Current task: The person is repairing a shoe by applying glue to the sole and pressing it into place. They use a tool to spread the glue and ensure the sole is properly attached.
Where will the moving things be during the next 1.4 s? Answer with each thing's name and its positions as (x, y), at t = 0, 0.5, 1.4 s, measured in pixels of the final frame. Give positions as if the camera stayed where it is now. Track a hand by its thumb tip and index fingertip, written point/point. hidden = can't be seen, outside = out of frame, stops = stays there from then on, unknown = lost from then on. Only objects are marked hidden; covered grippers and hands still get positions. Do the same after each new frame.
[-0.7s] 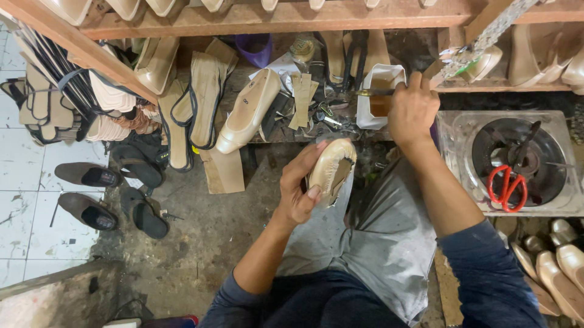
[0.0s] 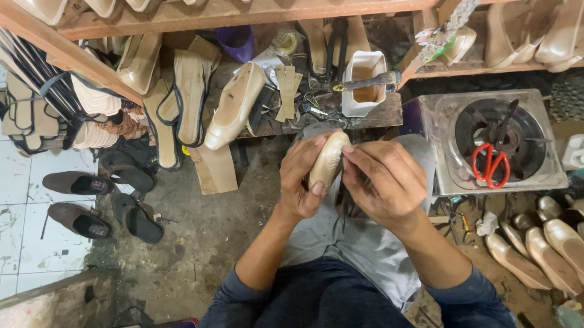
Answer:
beige shoe with unfinished sole: (328, 164) (333, 173) (305, 155)
left hand: (324, 180)/(323, 138) (332, 192)/(334, 147) (290, 167)/(288, 123)
right hand: (349, 153)/(351, 145) (353, 159)/(361, 157) (377, 86)/(373, 69)

